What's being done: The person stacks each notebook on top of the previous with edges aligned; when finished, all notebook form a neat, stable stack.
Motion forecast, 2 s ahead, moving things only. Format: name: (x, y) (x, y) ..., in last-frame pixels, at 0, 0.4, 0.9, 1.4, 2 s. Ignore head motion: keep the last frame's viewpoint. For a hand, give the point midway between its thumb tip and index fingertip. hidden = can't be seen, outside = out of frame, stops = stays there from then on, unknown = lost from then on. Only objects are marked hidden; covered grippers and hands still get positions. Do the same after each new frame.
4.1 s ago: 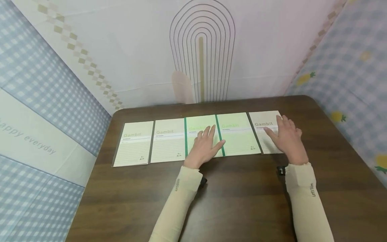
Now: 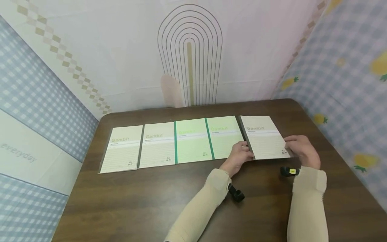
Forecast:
beige notebook with gray spine: (264, 136) (261, 133) (256, 131) (247, 130) hidden
left hand: (254, 149) (250, 147) (244, 146) (233, 145) unknown
right hand: (286, 144) (285, 140) (279, 138) (269, 135) unknown

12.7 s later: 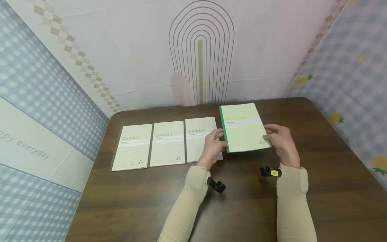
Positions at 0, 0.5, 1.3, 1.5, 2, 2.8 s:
green notebook with green spine: (244, 127) (239, 126) (222, 126) (219, 126) (213, 126) hidden
left hand: (227, 137) (221, 134) (205, 135) (202, 135) (195, 137) unknown
right hand: (265, 131) (261, 131) (244, 133) (241, 133) (234, 133) unknown

